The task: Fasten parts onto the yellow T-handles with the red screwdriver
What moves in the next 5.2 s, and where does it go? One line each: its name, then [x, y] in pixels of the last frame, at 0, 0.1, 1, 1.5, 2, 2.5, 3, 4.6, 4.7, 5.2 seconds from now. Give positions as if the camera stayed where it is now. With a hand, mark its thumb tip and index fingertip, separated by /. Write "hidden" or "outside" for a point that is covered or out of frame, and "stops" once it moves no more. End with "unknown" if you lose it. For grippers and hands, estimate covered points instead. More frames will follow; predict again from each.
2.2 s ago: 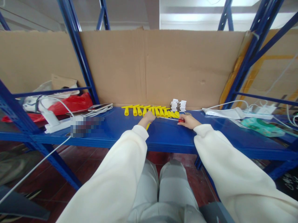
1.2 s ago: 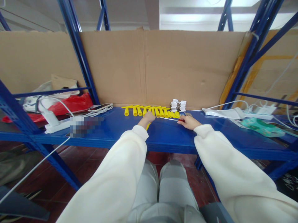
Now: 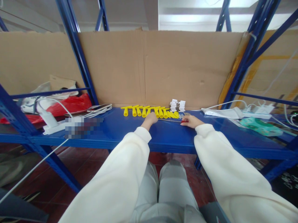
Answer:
left hand: [155, 120]/[156, 118] [156, 121]/[157, 119] [159, 117]/[162, 113] [164, 118]/[167, 115] [162, 119]/[168, 115] stops
right hand: [180, 123]/[181, 123] [180, 124]/[182, 123] [182, 119]/[181, 120] [184, 118]/[178, 117] [183, 119]/[178, 118] [179, 119]/[180, 119] unknown

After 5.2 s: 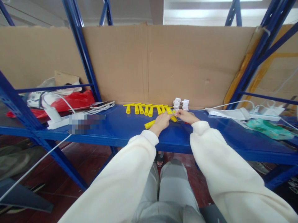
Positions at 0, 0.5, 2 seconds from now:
right hand: [172, 114]/[175, 117] [172, 115]/[173, 119] [184, 109]/[184, 109]

